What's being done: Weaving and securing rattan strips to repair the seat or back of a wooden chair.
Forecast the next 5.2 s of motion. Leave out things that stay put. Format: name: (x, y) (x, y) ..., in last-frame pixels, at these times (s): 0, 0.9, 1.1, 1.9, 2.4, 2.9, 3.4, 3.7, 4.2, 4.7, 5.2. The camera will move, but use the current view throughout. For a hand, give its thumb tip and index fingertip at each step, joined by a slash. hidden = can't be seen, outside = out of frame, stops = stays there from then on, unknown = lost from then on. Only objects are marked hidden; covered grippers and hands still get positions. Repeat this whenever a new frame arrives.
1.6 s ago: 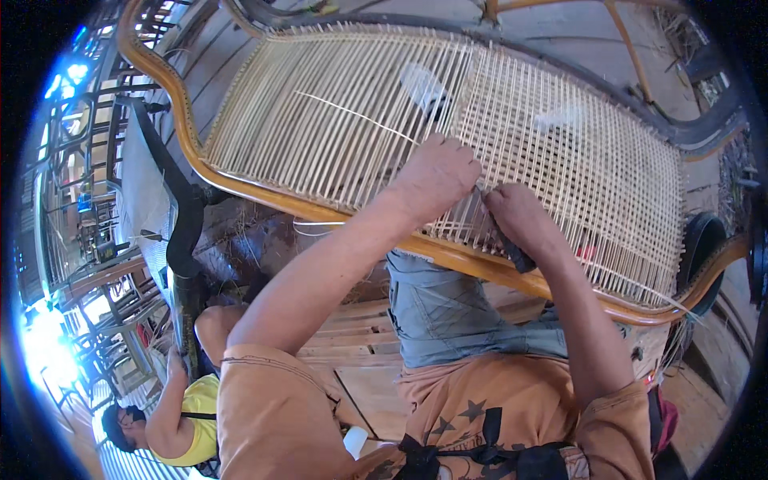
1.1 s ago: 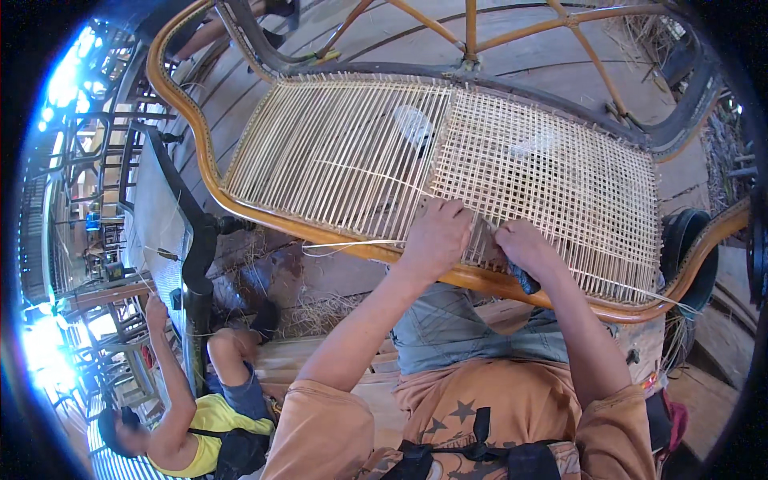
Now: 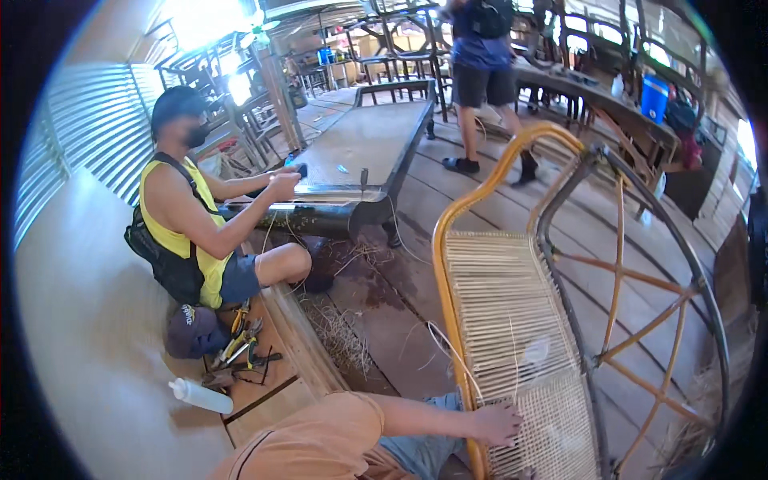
black-handled knife: hidden (504, 467) (502, 466) (503, 472) (515, 469) (509, 471) (524, 454) (515, 450) (510, 444) (514, 433) (522, 428)
thin rattan weaving strip: (516, 362) (493, 354) (493, 350) (492, 356) (493, 350) (493, 350) (493, 350) (493, 350) (483, 334) (471, 335) (469, 330)
left hand: (509, 441)/(507, 429) (510, 433)/(517, 433) (511, 431)/(517, 431) (509, 442)/(516, 442) (486, 450)/(500, 440) (483, 439)/(490, 433) (485, 441)/(487, 434) (481, 447)/(484, 438) (515, 388)/(516, 379) (510, 386)/(505, 378) (505, 381)/(509, 377)
right hand: (532, 468)/(531, 466) (506, 460)/(495, 467) (509, 456)/(498, 465) (510, 463)/(498, 472) (515, 470)/(517, 461) (515, 479)/(510, 464) (526, 460)/(527, 456) (523, 457)/(521, 455) (518, 444)/(522, 444) (522, 436)/(523, 433) (522, 438)/(529, 435)

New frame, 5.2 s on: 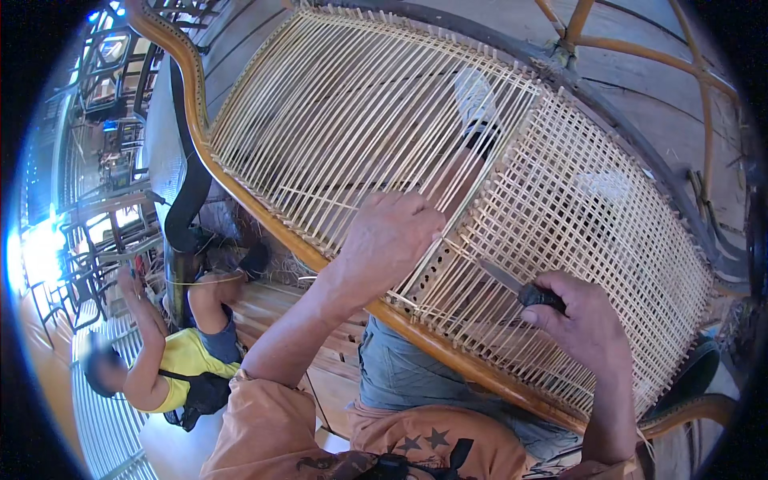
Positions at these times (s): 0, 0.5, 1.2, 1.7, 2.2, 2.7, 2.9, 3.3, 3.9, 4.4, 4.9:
black-handled knife: (523, 290) (597, 468) (523, 441) hidden hidden hidden hidden hidden hidden hidden hidden
metal snips with black loop handles: hidden outside (528, 444) (527, 458) outside (546, 451) (494, 404) (476, 360) (478, 357) (560, 449) (539, 448)
thin rattan weaving strip: (334, 203) hidden hidden (373, 186) (370, 187) (376, 172) (374, 177) (374, 183) (361, 199) hidden hidden
left hand: (433, 237)/(436, 224) (443, 219)/(436, 208) (454, 202)/(442, 191) (477, 233)/(461, 220) (478, 231)/(463, 218) (465, 227)/(460, 217) (471, 234)/(464, 227) (470, 236)/(462, 229) (467, 240)/(459, 233) (528, 288)/(542, 275) unknown
right hand: (525, 324)/(539, 300) (591, 474)/(592, 465) (519, 454)/(518, 453) (516, 463)/(517, 464) outside (570, 423)/(558, 408) (506, 361)/(488, 371) (475, 302)/(462, 331) (463, 281)/(459, 312) (550, 437)/(554, 431) (530, 438)/(542, 435)

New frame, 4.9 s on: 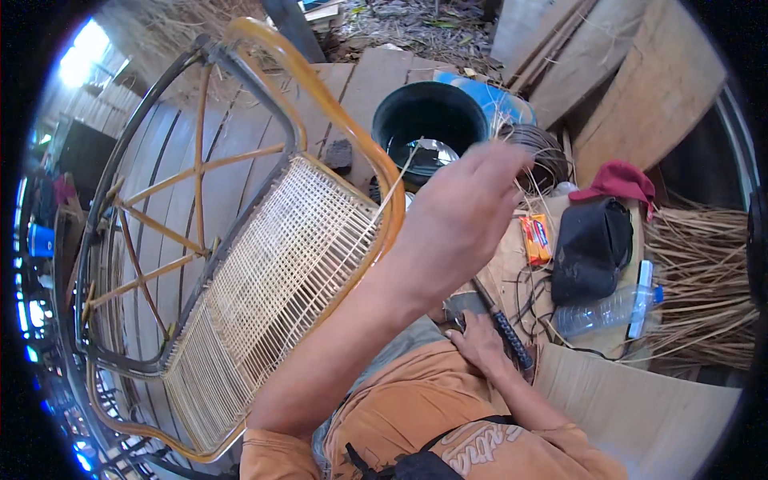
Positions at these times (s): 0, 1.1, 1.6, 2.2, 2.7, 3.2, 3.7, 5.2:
metal snips with black loop handles: (461, 322) (473, 333) (473, 333) (473, 333) hidden hidden hidden hidden
small glue-tipped stick: hidden hidden (427, 203) (359, 263) (279, 335) (236, 406) (236, 387) (237, 384)
left hand: (506, 195)/(514, 174) (384, 334)/(388, 327) (378, 331)/(384, 326) (394, 326)/(398, 319) (275, 348)/(278, 332) (238, 408)/(245, 398) (240, 394)/(248, 384) (243, 390)/(251, 381)
right hand: (449, 332)/(466, 312) (424, 199)/(429, 194) (433, 197)/(437, 197) (462, 195)/(466, 197) (297, 324)/(294, 332) (259, 351)/(253, 346) (257, 347)/(253, 343) (265, 338)/(260, 337)

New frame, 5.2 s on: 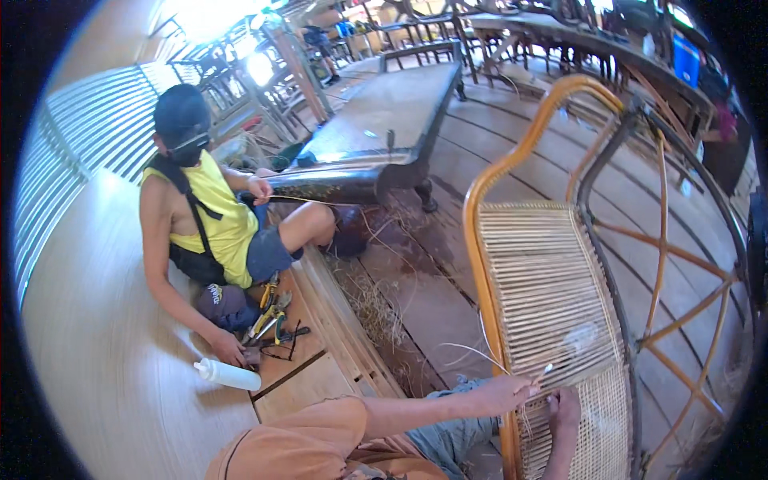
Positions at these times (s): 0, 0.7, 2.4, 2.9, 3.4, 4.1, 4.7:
small glue-tipped stick: (541, 377) (533, 379) (549, 370) (547, 386) (546, 389) (546, 392) (549, 384)
right hand: (549, 400)/(554, 395) (555, 397)/(559, 395) (558, 393)/(559, 390) (553, 399)/(563, 391) (553, 397)/(570, 387) (554, 397)/(572, 387) (557, 396)/(567, 391)

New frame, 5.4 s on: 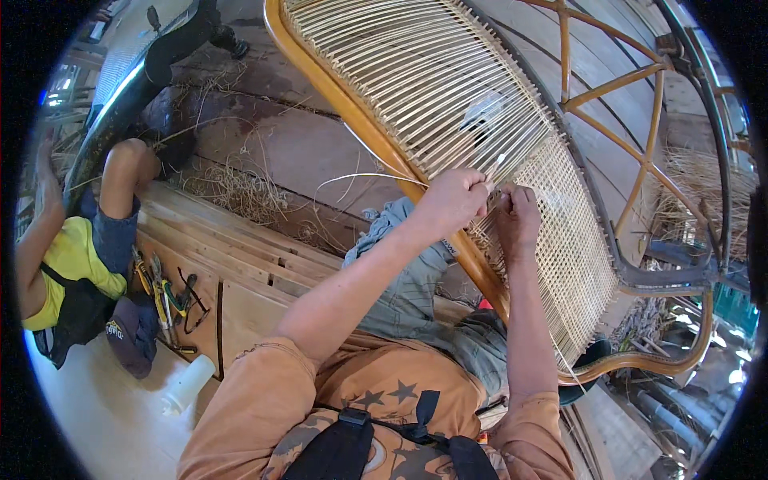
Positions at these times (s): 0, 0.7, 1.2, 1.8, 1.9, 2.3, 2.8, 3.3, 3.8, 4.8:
small glue-tipped stick: (493, 170) (491, 170) (491, 189) (492, 191) (493, 192) (491, 187) (489, 176) (495, 176) (496, 176) (539, 413)
left hand: (492, 187)/(486, 204) (489, 187)/(482, 205) (482, 198)/(473, 212) (478, 204)/(472, 216) (478, 205)/(473, 216) (479, 199)/(474, 210) (483, 189)/(481, 203) (487, 192)/(483, 205) (488, 192)/(484, 208) (516, 380)/(524, 368)
right hand: (506, 198)/(506, 188) (503, 198)/(502, 189) (503, 195)/(512, 182) (502, 193)/(519, 178) (501, 192)/(519, 178) (500, 192)/(513, 182) (508, 194)/(508, 186) (507, 199)/(506, 193) (509, 200)/(505, 191) (528, 410)/(526, 403)

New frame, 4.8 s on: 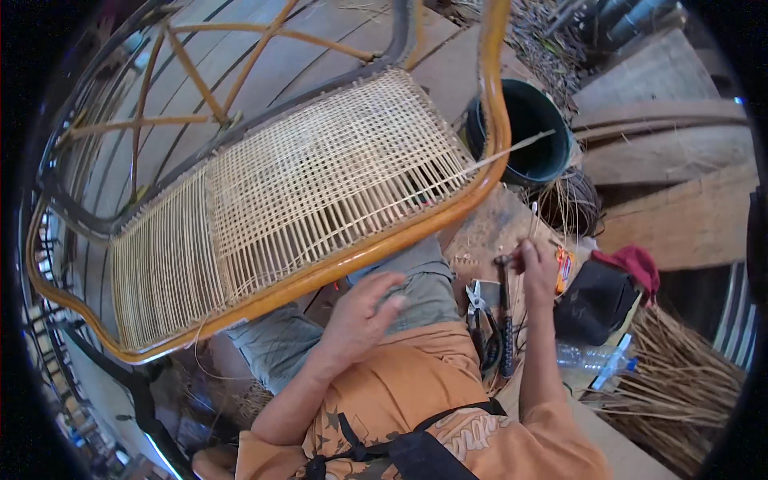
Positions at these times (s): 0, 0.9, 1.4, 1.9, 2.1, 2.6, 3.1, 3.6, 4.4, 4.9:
left hand: (394, 299)/(393, 276) (257, 288)/(236, 274) (253, 274)/(230, 260) (250, 275)/(230, 264) (249, 274)/(231, 265) (241, 281)/(235, 274) (248, 282)/(240, 276) stops
right hand: (517, 243)/(509, 241) (517, 232)/(515, 238) (406, 124)/(406, 132) (308, 103)/(307, 101) (284, 110)/(283, 109) (228, 149)/(227, 146) (234, 141)/(235, 141) stops

